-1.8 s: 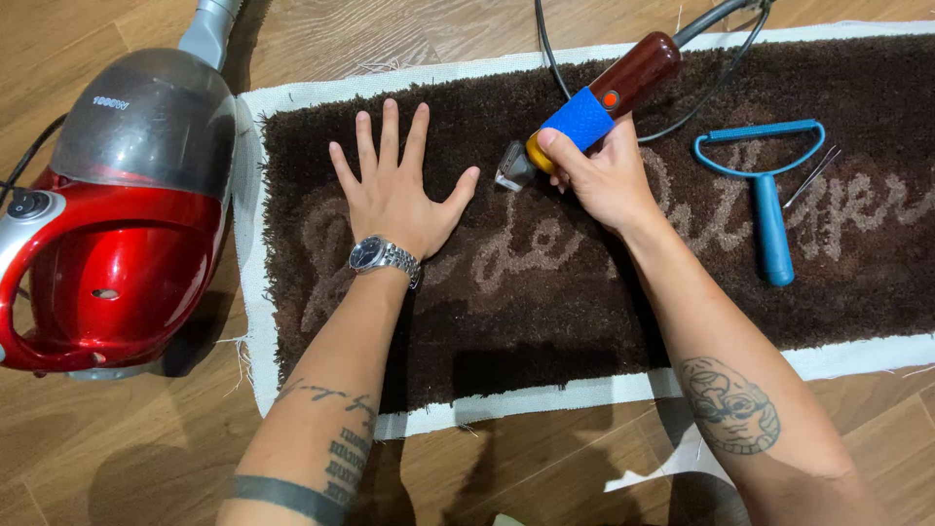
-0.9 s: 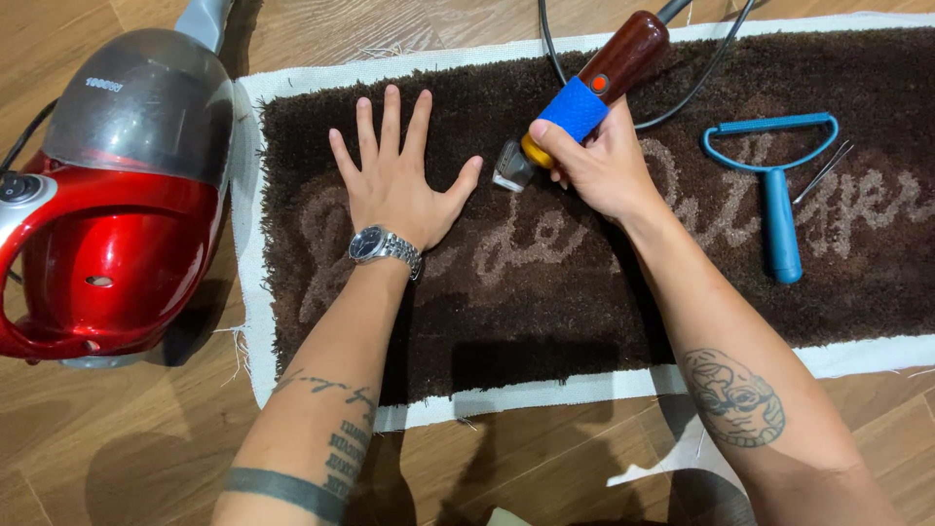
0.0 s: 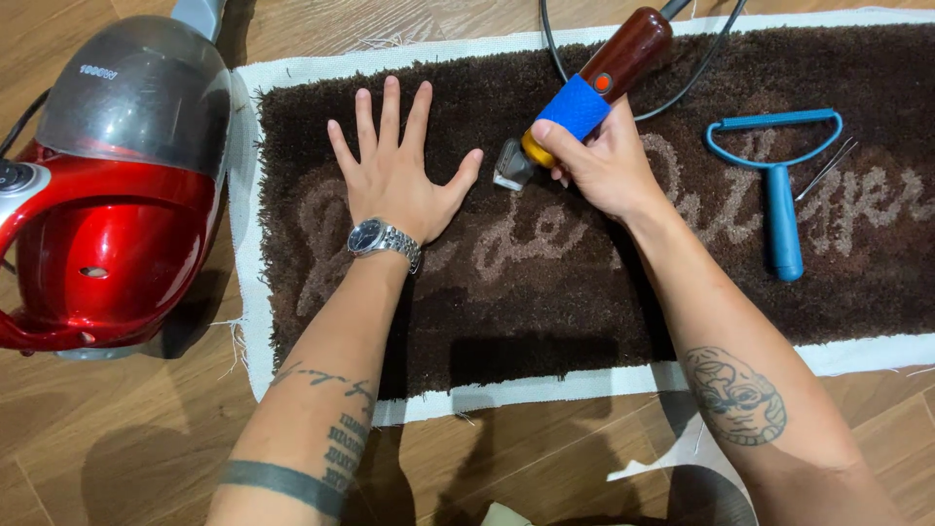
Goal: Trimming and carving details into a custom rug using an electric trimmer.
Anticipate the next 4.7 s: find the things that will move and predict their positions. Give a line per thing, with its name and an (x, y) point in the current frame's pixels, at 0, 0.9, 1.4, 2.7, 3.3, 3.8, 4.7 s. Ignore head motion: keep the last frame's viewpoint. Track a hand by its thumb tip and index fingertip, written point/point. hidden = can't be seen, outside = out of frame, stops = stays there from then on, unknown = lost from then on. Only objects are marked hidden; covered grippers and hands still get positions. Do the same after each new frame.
maroon electric trimmer with blue grip: (589, 95) (598, 95) (575, 107) (568, 125) (555, 134) (562, 134) (541, 144)
right hand: (538, 127)/(566, 99) (549, 123)/(576, 98) (530, 146)/(558, 116) (523, 161)/(549, 136) (516, 177)/(535, 135) (516, 168)/(545, 136) (505, 189)/(516, 142)

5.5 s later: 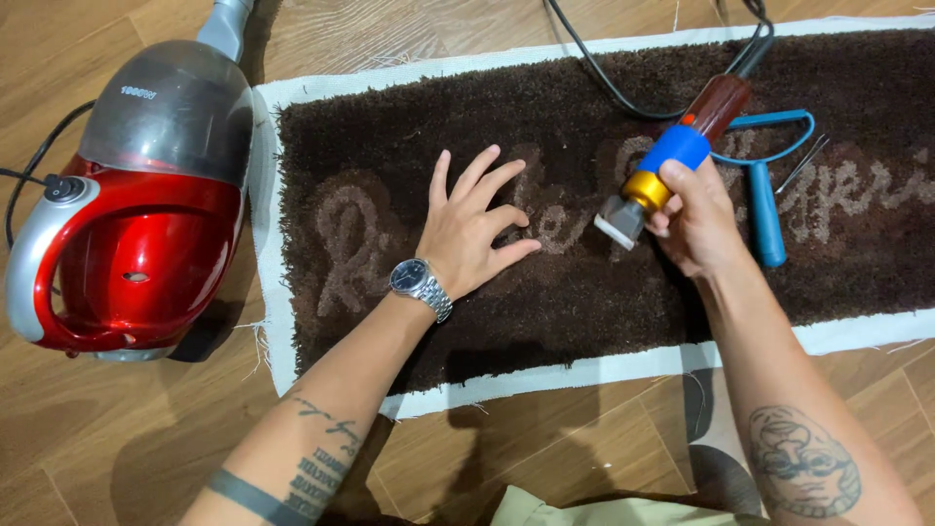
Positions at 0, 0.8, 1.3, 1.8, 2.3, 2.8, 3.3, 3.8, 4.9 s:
maroon electric trimmer with blue grip: (682, 149) (651, 203) (635, 200) (629, 205) (627, 217) (625, 228) (614, 255) (598, 268) (640, 241)
left hand: (538, 243)/(519, 224) (496, 174)/(479, 126) (494, 171)/(473, 122) unknown
right hand: (670, 165)/(674, 155) (606, 200)/(648, 192) (574, 210)/(633, 184) (567, 213)/(639, 184) (563, 216)/(646, 200) (576, 223)/(650, 201) (568, 223)/(635, 234) (565, 227)/(608, 254) (584, 231)/(643, 222)

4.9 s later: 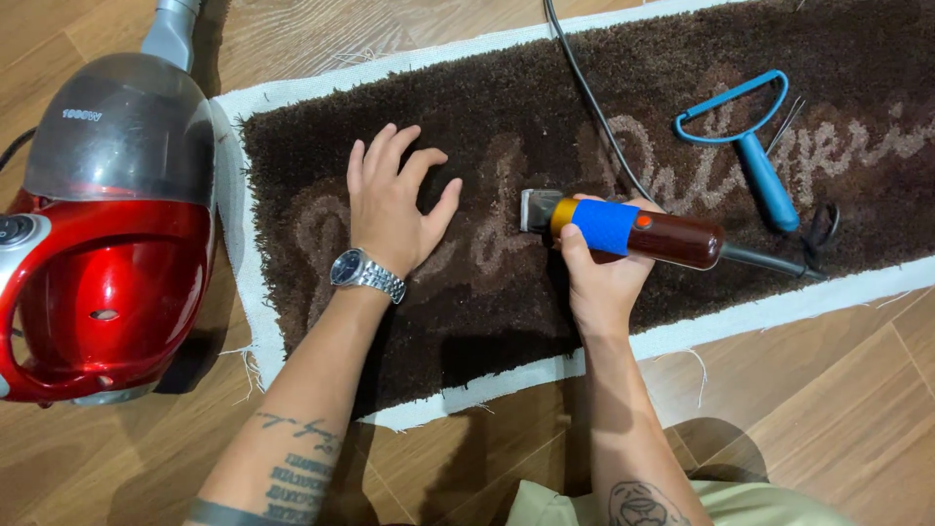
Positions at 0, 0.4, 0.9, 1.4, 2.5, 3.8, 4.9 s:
maroon electric trimmer with blue grip: (622, 229) (604, 233) (591, 238) (585, 261) (576, 264) (652, 180) (571, 87)
left hand: (455, 181)/(440, 162) (450, 179)/(432, 161) (448, 176)/(431, 160) (447, 177)/(430, 161) (448, 176)/(431, 162) (510, 240)/(496, 210) (462, 195)/(440, 155)
right hand: (565, 225)/(622, 210) (550, 229)/(605, 213) (529, 231)/(588, 224) (526, 240)/(578, 272) (522, 235)/(582, 259) (601, 153)/(638, 167) (544, 129)/(547, 83)

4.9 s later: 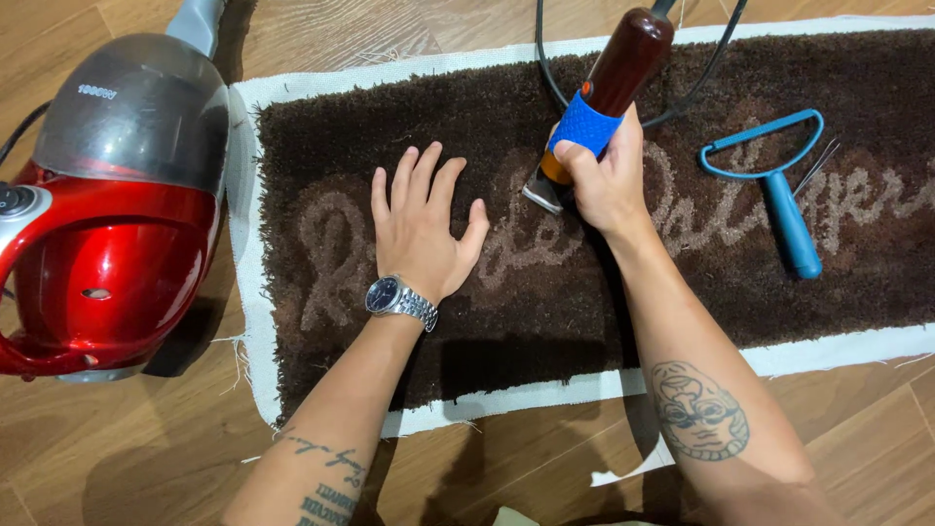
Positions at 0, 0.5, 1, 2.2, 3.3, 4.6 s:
maroon electric trimmer with blue grip: (600, 108) (607, 98) (595, 99) (547, 122) (538, 145) (659, 111)
left hand: (475, 205)/(458, 162) (474, 202)/(459, 161) (474, 202)/(459, 160) (471, 203)/(456, 163) (470, 207)/(455, 163) (541, 264)/(531, 241)
right hand: (567, 149)/(576, 101) (580, 134)/(588, 94) (568, 137)/(573, 88) (527, 158)/(524, 118) (526, 187)/(515, 143) (622, 126)/(627, 106)

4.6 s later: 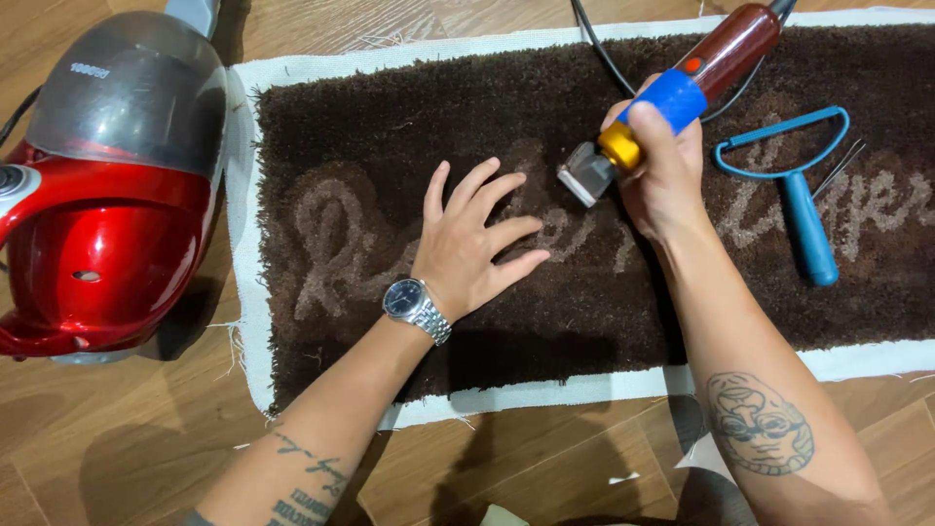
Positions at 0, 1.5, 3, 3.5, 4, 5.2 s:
maroon electric trimmer with blue grip: (675, 96) (610, 134) (594, 154) (584, 163) (594, 165) (680, 168)
left hand: (543, 254)/(534, 230) (511, 260)/(468, 185) (510, 262)/(466, 185) (511, 260)/(468, 186) (512, 260)/(465, 185) (495, 249)/(475, 247)
right hand: (635, 111)/(642, 91) (549, 166)/(573, 160) (542, 188)/(564, 184) (532, 198)/(560, 201) (537, 189)/(562, 195) (610, 183)/(677, 156)

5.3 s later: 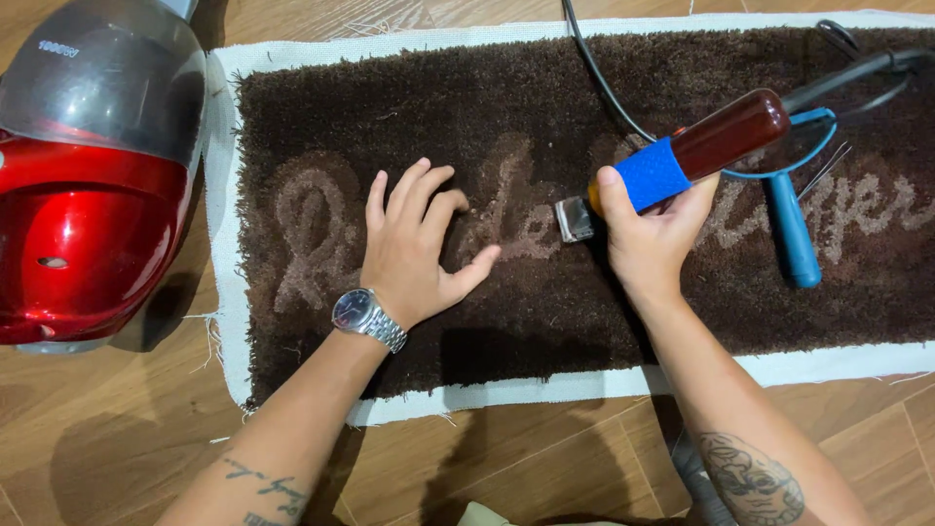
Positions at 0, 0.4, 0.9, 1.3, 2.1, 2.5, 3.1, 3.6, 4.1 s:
maroon electric trimmer with blue grip: (671, 165) (665, 167) (651, 165) (652, 162) (638, 142) (609, 133) (594, 124) (589, 118) (552, 125)
left hand: (495, 249)/(465, 209) (518, 267)/(477, 160) (515, 269)/(476, 161) (517, 267)/(475, 163) (516, 267)/(472, 161) (513, 268)/(472, 163) (517, 263)/(464, 159) stops
right hand: (597, 177)/(677, 146) (594, 174)/(666, 148) (579, 171)/(653, 144) (580, 166)/(652, 143) (568, 154)/(632, 129) (548, 153)/(601, 115) (546, 159)/(578, 94) (542, 160)/(568, 91) (522, 179)/(524, 98)

